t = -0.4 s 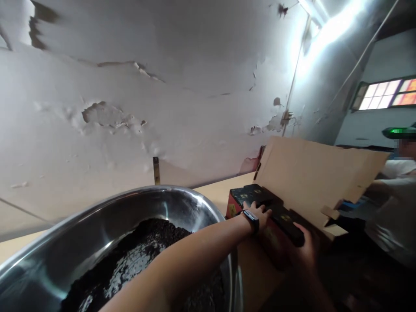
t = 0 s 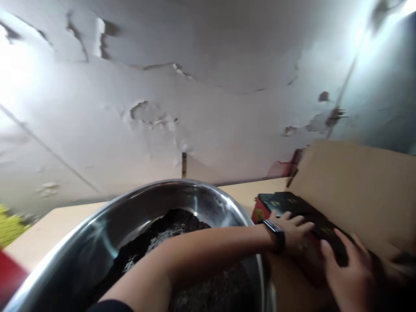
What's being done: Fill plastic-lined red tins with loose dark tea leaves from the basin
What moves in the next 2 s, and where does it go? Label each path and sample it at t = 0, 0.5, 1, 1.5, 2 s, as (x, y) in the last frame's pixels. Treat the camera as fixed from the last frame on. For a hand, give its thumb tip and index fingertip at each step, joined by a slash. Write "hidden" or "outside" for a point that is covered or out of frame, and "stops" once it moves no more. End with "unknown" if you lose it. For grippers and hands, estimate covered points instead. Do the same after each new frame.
open red tea tin: hidden hidden hidden outside (49, 208)
clear plastic liner bag: hidden hidden hidden outside (55, 197)
left hand: (308, 245)/(312, 223) (77, 218)/(92, 213) outside outside outside/(8, 249)
right hand: (319, 238)/(329, 226) (80, 213)/(72, 206) outside outside (93, 175)/(106, 184)

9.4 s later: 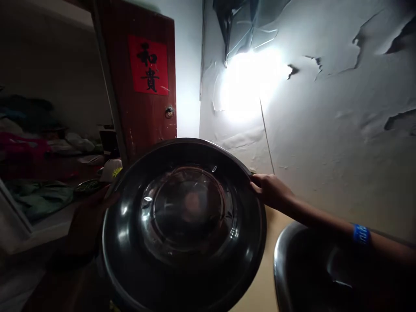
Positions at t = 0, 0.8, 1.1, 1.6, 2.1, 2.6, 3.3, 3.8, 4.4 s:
smaller steel basin: (185, 224) (201, 261) (200, 257) (198, 243) (250, 267) (250, 267) hidden hidden hidden
left hand: (125, 191)/(122, 186) (162, 221)/(164, 216) (164, 217)/(166, 210) (178, 204)/(180, 202) (224, 179)/(224, 173) outside outside outside outside
right hand: (248, 181)/(247, 185) (245, 220)/(248, 220) (254, 212)/(251, 207) outside outside outside outside outside outside

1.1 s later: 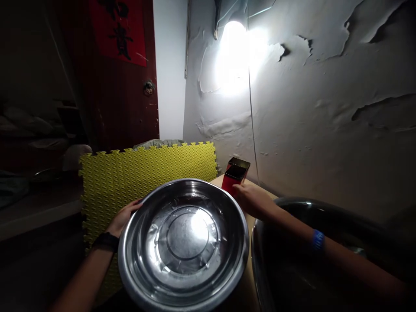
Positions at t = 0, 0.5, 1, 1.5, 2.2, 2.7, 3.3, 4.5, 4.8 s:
open red tea tin: hidden (370, 271) (380, 281) (390, 287) (395, 294) (386, 293) (384, 292) (388, 289) (397, 299)
smaller steel basin: (184, 243) (182, 229) (236, 251) (236, 251) hidden hidden hidden hidden hidden
clear plastic liner bag: hidden (365, 256) (377, 262) hidden hidden hidden hidden (393, 272) (414, 289)
left hand: (145, 206)/(146, 199) (160, 192)/(163, 190) (211, 165)/(211, 158) (405, 270)/(409, 263) (402, 275)/(408, 266) (399, 265)/(396, 262) (389, 270)/(413, 257) (396, 261)/(392, 261) outside
right hand: (238, 197)/(235, 192) outside/(404, 252) outside/(413, 282) outside outside (415, 293)/(406, 284) outside outside outside

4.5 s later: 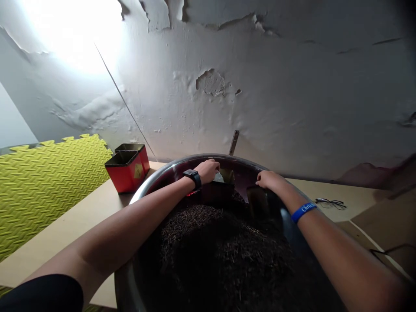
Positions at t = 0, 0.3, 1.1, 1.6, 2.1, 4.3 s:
tin lid with gold inside: (258, 201) (248, 205) stops
left hand: (218, 170)/(218, 171) (226, 168)/(230, 169) (211, 158)/(213, 159) (212, 167)/(214, 169) (206, 179)/(205, 181) (205, 169)/(203, 175)
right hand: (257, 182)/(256, 180) (230, 173)/(228, 172) (230, 172)/(228, 175) (235, 168)/(235, 175) unknown

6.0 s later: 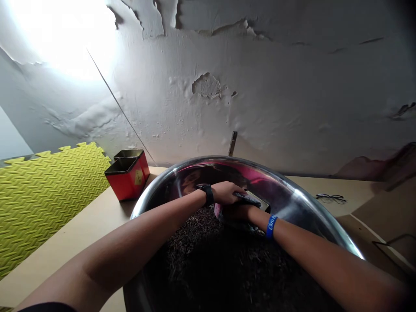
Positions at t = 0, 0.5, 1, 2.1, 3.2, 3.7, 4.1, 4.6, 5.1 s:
open red tea tin: (235, 211) (229, 198) (231, 201) (233, 199) (234, 203) (235, 204) (237, 204) (235, 203) (229, 198)
clear plastic liner bag: (244, 198) (235, 185) (231, 195) (234, 193) (238, 191) (239, 191) (240, 196) (235, 198) (231, 189)
left hand: (239, 198)/(248, 195) (228, 182)/(229, 182) (226, 183)/(227, 182) (233, 183)/(230, 182) (234, 185)/(233, 185) (236, 184)/(234, 185) (237, 186)/(235, 186) (237, 186)/(234, 185) (231, 180)/(230, 179)

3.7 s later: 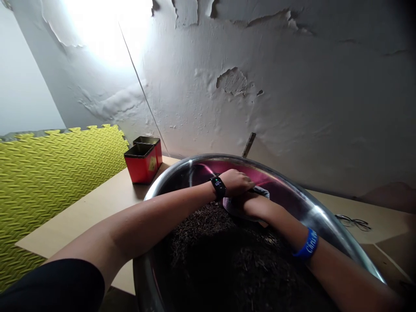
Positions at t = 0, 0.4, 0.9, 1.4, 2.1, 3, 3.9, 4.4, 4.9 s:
open red tea tin: (246, 206) (249, 207) (246, 205) (240, 200) (242, 200) (243, 198) stops
clear plastic liner bag: (252, 194) (253, 200) (248, 201) (243, 191) (244, 196) (245, 193) (245, 189) (245, 193) (246, 194)
left hand: (250, 187)/(248, 188) (251, 189)/(248, 189) (251, 189)/(247, 187) (245, 181)/(244, 180) (246, 183)/(244, 182) (244, 180)/(242, 179) stops

